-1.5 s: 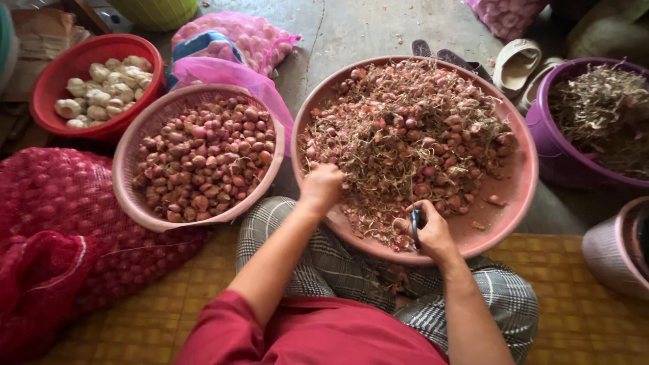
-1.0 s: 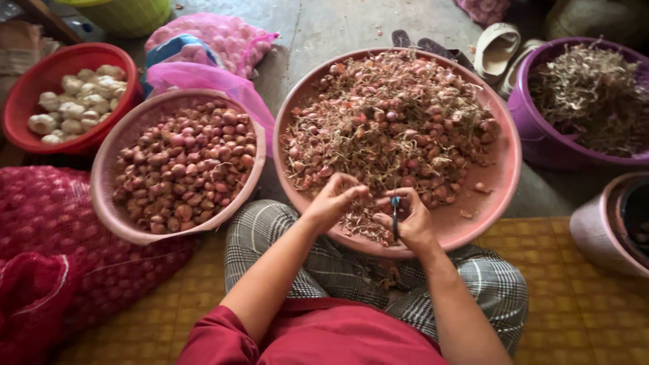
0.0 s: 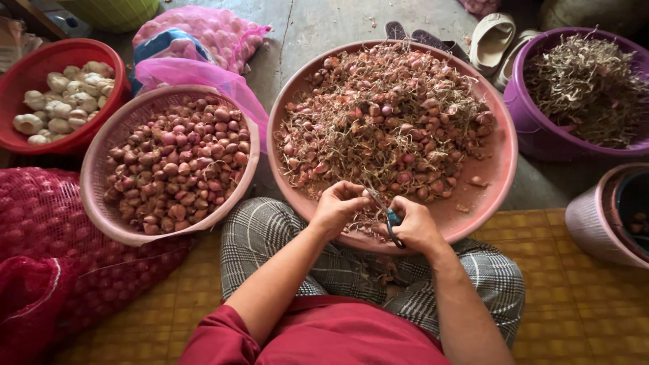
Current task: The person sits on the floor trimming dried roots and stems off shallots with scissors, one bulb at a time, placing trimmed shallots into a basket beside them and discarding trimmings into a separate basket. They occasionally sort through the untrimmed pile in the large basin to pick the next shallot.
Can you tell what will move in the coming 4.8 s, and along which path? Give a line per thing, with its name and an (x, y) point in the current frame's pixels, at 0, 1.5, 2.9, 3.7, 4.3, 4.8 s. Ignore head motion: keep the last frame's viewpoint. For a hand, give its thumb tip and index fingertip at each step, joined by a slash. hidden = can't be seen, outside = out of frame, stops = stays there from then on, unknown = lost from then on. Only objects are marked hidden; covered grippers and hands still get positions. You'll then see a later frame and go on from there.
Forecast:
scissors with black and blue handles: (388, 216) (409, 205) (410, 195) (423, 191) (406, 191) (396, 198)
left hand: (365, 199)/(362, 189) (349, 195)/(351, 190) (373, 200)/(373, 202) (351, 198)/(351, 190) (370, 200)/(368, 198) (363, 190)/(364, 189)
right hand: (379, 228)/(391, 218) (389, 206)/(402, 199) (387, 203)/(398, 189) (400, 199)/(412, 185) (383, 205)/(392, 190) (377, 198)/(393, 187)

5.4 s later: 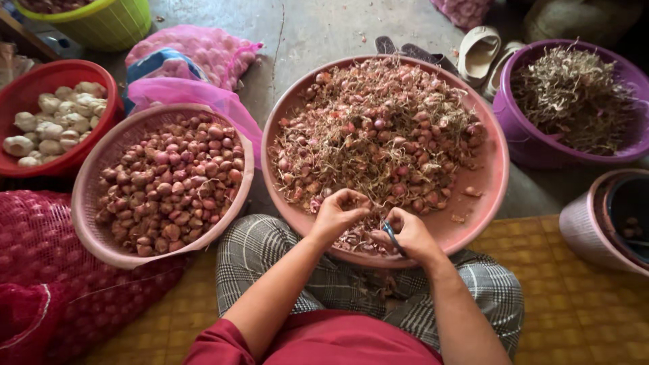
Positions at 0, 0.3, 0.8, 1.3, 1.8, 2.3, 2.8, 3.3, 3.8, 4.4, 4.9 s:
scissors with black and blue handles: (388, 230) (398, 224) (394, 218) (392, 210) (386, 227) (404, 219) (398, 219) (396, 231) (397, 232) (411, 218) (415, 219)
small shallot: hidden hidden hidden hidden (370, 210) (350, 201) (368, 206) (363, 203) (369, 212) hidden hidden
left hand: (367, 209)/(364, 200) (350, 196)/(352, 192) (354, 215)/(345, 210) (376, 209)/(371, 206) (367, 207)/(367, 205) (353, 205)/(352, 202) (368, 208)/(368, 207) (366, 205)/(368, 203) (371, 211)/(372, 211) (230, 168)/(234, 153) (210, 167)/(206, 157)
right hand: (374, 234)/(385, 227) (384, 224)/(393, 218) (375, 221)/(388, 208) (378, 211)/(389, 198) (371, 237)/(386, 226) (381, 225)/(398, 217) (382, 226)/(394, 207) (380, 240)/(393, 227) (380, 240)/(393, 230) (393, 224)/(405, 214) (398, 222)/(407, 214)

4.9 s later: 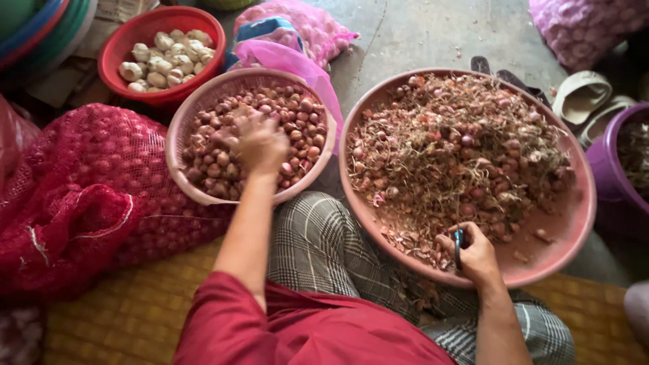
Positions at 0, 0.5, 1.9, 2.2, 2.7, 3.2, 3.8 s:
scissors with black and blue handles: (457, 240) (451, 237) (363, 182) (371, 188) (368, 188) (372, 190) hidden
left hand: (280, 133)/(280, 123) (282, 115)/(279, 103) (365, 167)/(376, 169) (373, 171)/(384, 174) (372, 173)/(383, 176) (376, 176)/(386, 178) (407, 204)/(410, 205)
right hand: (440, 238)/(450, 234) (431, 232)/(449, 226) (439, 229)/(446, 215) (436, 250)/(439, 239) (393, 236)/(397, 217) (432, 226)/(433, 219) (423, 220)/(428, 216)

